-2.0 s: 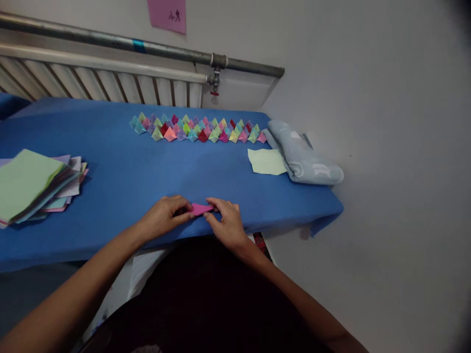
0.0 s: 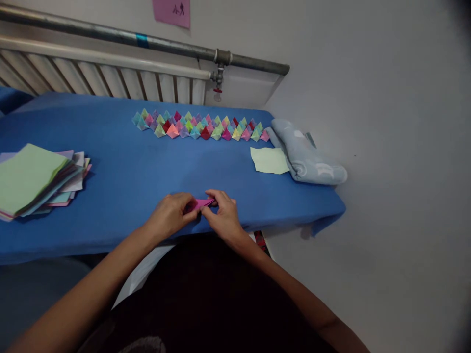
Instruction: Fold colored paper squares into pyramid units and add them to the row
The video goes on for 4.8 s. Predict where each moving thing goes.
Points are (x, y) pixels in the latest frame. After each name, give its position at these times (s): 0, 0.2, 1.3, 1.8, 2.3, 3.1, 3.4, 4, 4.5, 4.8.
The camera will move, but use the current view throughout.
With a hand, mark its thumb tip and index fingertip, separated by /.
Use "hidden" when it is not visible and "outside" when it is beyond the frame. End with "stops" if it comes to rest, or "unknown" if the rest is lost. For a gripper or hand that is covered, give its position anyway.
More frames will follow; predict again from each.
magenta folded paper: (202, 204) (202, 203) (203, 202) (193, 194) (186, 206) (182, 211) (185, 214) (178, 195) (186, 191) (188, 195)
left hand: (196, 210)/(194, 209) (197, 209)/(195, 209) (193, 205)/(191, 208) (184, 198)/(188, 200) (187, 209)/(194, 205) (190, 211)/(192, 207) (190, 212)/(191, 210) (176, 197)/(177, 204) (182, 191)/(186, 193) (185, 193)/(187, 191)
right hand: (204, 205)/(203, 191) (203, 203)/(202, 192) (204, 205)/(198, 191) (202, 196)/(202, 183) (200, 203)/(197, 200) (198, 203)/(193, 202) (198, 205)/(192, 205) (202, 199)/(200, 194) (194, 195)/(186, 187) (199, 195)/(188, 186)

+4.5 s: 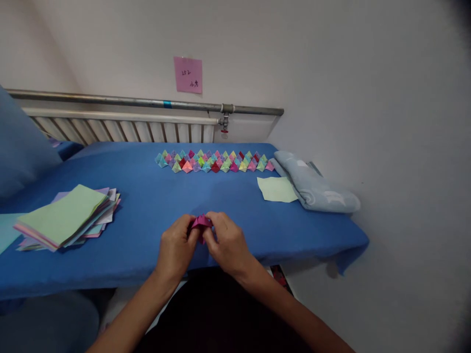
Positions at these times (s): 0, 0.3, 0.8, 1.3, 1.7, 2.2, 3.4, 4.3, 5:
magenta folded paper: (201, 224) (203, 227) (205, 230) (204, 233) (199, 235) (199, 235) (192, 236) (194, 241) (193, 245)
left hand: (198, 223)/(201, 225) (201, 226)/(202, 223) (199, 233)/(201, 228) (197, 239)/(201, 232) (199, 236)/(195, 226) (193, 231)/(195, 239) (189, 224)/(184, 241) (191, 230)/(188, 239) (192, 230)/(187, 241)
right hand: (208, 227)/(201, 220) (213, 227)/(203, 218) (217, 227)/(205, 225) (214, 231)/(209, 233) (211, 229)/(209, 228) (206, 231)/(207, 241) (194, 242)/(201, 253) (197, 247)/(204, 257) (201, 242)/(203, 253)

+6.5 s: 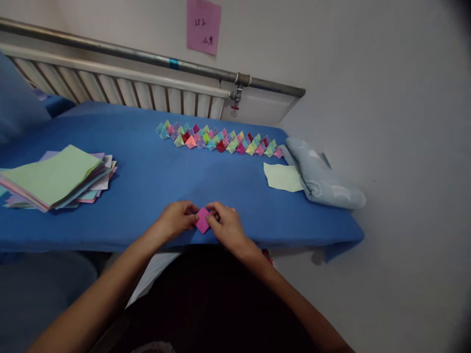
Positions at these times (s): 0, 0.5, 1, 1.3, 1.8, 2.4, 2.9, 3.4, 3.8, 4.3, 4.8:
left hand: (198, 216)/(200, 215) (198, 221)/(198, 223) (195, 229)/(197, 227) (196, 228)/(197, 226) (195, 226)/(198, 225) (196, 225)/(196, 224) (195, 222)/(194, 223) (196, 217)/(192, 221) (195, 216)/(191, 221) (195, 217)/(191, 221) (191, 215)/(191, 214)
right hand: (208, 215)/(203, 211) (206, 223)/(200, 222) (204, 230)/(202, 222) (204, 228)/(202, 223) (205, 225)/(201, 223) (207, 223)/(202, 222) (208, 221)/(207, 224) (210, 217)/(210, 223) (212, 216)/(212, 223) (211, 218)/(210, 220) (209, 218)/(203, 219)

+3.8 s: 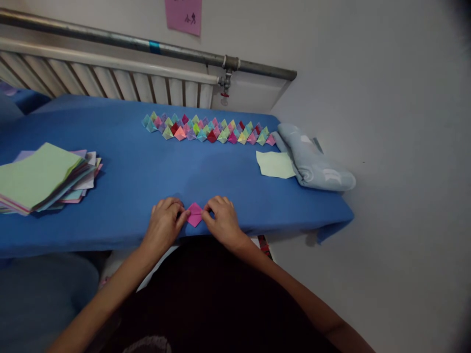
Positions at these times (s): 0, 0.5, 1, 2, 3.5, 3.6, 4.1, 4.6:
magenta folded paper: (194, 215) (195, 215) (193, 215) (192, 217) (202, 207) (201, 205) (197, 217) (197, 219)
left hand: (187, 209)/(184, 214) (188, 209)/(184, 214) (183, 208)/(184, 207) (188, 208)/(192, 207) (196, 204)/(197, 208) (196, 203)/(196, 208) (191, 221)/(198, 217) (190, 225)/(196, 218)
right hand: (204, 208)/(205, 215) (204, 209)/(203, 212) (202, 210)/(196, 211) (210, 219)/(208, 210) (208, 206)/(202, 206) (206, 205)/(201, 204) (201, 225)/(195, 214) (201, 229)/(199, 221)

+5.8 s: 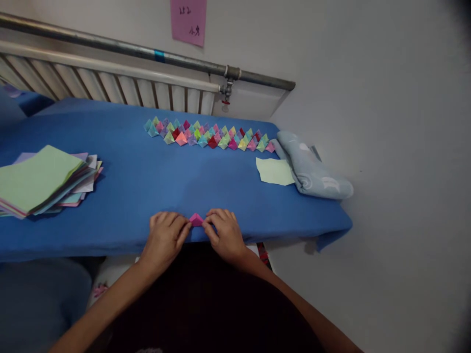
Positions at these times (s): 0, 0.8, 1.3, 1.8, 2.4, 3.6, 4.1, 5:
magenta folded paper: (196, 221) (196, 221) (195, 220) (196, 220) (202, 221) (200, 212) stops
left hand: (190, 223)/(190, 225) (192, 217)/(185, 224) (185, 222)/(185, 215) (190, 237)/(197, 225) (196, 224)/(198, 220) (195, 213)/(196, 218) (197, 207)/(201, 206) (200, 214)/(196, 200)
right hand: (204, 221)/(204, 225) (204, 218)/(206, 224) (204, 219)/(207, 225) (204, 220)/(209, 223) (210, 219)/(210, 218) (205, 216)/(206, 211) (202, 210)/(201, 200) (211, 219)/(201, 213)

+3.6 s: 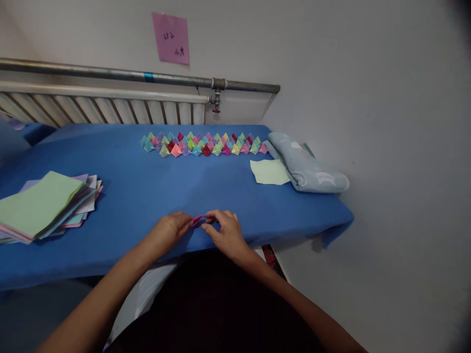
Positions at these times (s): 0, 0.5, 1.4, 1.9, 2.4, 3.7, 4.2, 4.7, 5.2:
magenta folded paper: (198, 221) (199, 216) (197, 218) (202, 223) (202, 228) (201, 228) (200, 226) (202, 233) (203, 233)
left hand: (193, 221)/(195, 227) (194, 216)/(198, 215) (197, 222)/(193, 209) (204, 230)/(201, 223) (203, 231)/(195, 244) (203, 224)/(195, 237) (202, 222)/(194, 235) (192, 237)/(205, 233) (197, 240)/(203, 235)
right hand: (203, 224)/(204, 218) (199, 218)/(198, 208) (207, 226)/(197, 221) (205, 218)/(204, 221) (203, 220)/(203, 225) (205, 226)/(210, 236) (207, 231)/(198, 232) (208, 239)/(199, 235) (207, 238)/(203, 235)

